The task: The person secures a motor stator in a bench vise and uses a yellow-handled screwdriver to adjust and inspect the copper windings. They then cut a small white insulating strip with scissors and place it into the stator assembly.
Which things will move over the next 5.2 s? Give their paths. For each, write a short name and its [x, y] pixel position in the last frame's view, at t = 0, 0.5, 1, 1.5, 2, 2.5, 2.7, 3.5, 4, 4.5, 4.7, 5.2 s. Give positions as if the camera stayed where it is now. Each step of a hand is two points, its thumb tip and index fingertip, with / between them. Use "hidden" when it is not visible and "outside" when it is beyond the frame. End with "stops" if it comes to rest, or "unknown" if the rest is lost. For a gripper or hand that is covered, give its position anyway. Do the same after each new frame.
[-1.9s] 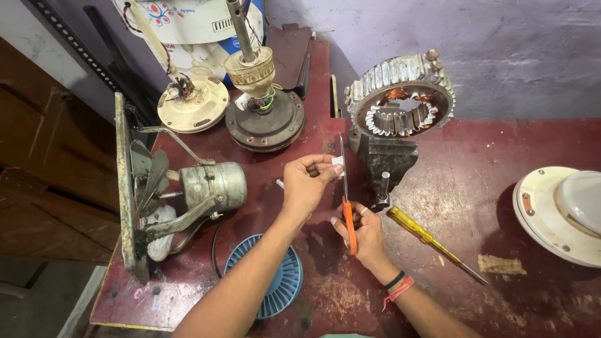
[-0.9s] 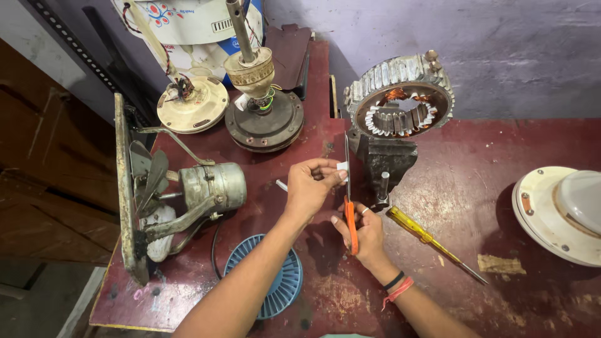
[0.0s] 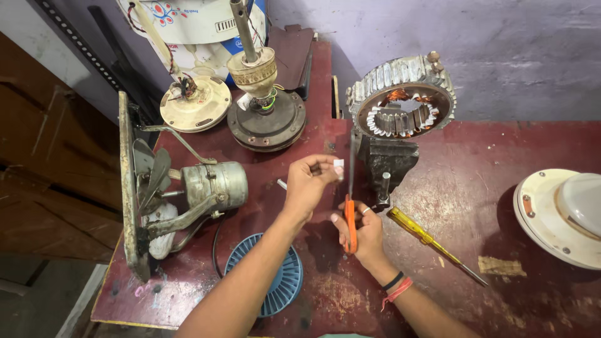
small white insulating strip: [339, 165] [336, 162] [333, 167] [333, 168] [333, 168] [332, 168] [333, 168] [321, 156] [329, 159] [328, 158] [329, 157] [332, 161]
left hand: [340, 170]/[340, 161] [331, 166]/[329, 150] [331, 167]/[328, 157] [331, 168]/[327, 162] [332, 167]/[328, 164] [331, 168]/[326, 163] [332, 168]/[327, 164] [326, 160]/[318, 150] [329, 162]/[331, 152] [328, 161]/[329, 153] [329, 161]/[330, 154] [332, 164]/[332, 158]

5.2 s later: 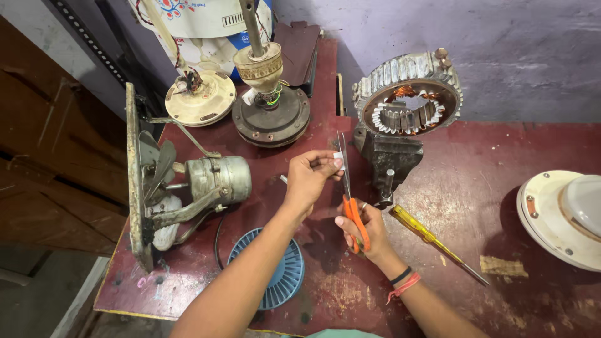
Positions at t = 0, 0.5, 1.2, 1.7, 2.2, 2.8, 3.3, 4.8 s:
orange-handled scissors: [349, 195] [349, 196] [348, 197] [350, 195] [351, 195] [467, 209] [461, 201] [462, 201]
small white insulating strip: [339, 159] [339, 159] [338, 158] [342, 163] [344, 163] [338, 160] [339, 161] [376, 188]
left hand: [339, 162]/[339, 156] [340, 162]/[339, 156] [338, 161]/[339, 156] [344, 166]/[343, 160] [345, 167]/[345, 162] [330, 154]/[334, 156] [338, 160]/[336, 160] [376, 193]/[376, 194]
right hand: [338, 220]/[341, 213] [338, 218]/[342, 214] [336, 219]/[340, 214] [337, 216]/[340, 213] [337, 216]/[341, 213] [422, 226]/[446, 210] [458, 221]/[472, 216] [379, 200]/[384, 188]

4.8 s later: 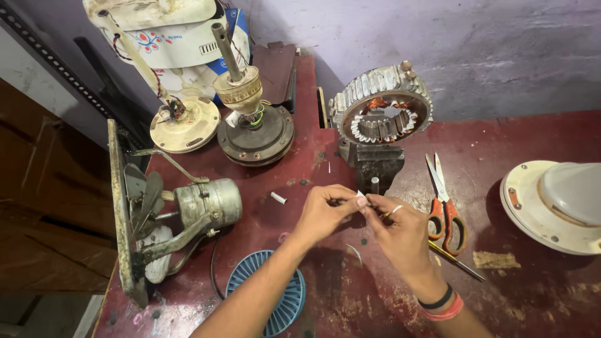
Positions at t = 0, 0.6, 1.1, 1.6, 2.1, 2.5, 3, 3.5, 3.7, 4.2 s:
small white insulating strip: [362, 196] [374, 212] [372, 208] [372, 210] [373, 200] [367, 197] [366, 200] [366, 192] stops
left hand: [363, 201]/[363, 201] [372, 216]/[372, 206] [370, 212]/[371, 201] [368, 210]/[369, 205] [366, 198]/[367, 196] [366, 203]/[364, 187] [363, 204]/[362, 197] [360, 192]/[362, 196] [358, 194]/[362, 198] [361, 195]/[362, 201]
right hand: [366, 208]/[369, 195] [380, 217]/[379, 207] [375, 218]/[377, 204] [375, 215]/[377, 208] [375, 207]/[377, 195] [376, 203]/[376, 194] [371, 202]/[372, 198] [367, 198]/[369, 189] [366, 196]/[368, 189] [369, 197]/[372, 195]

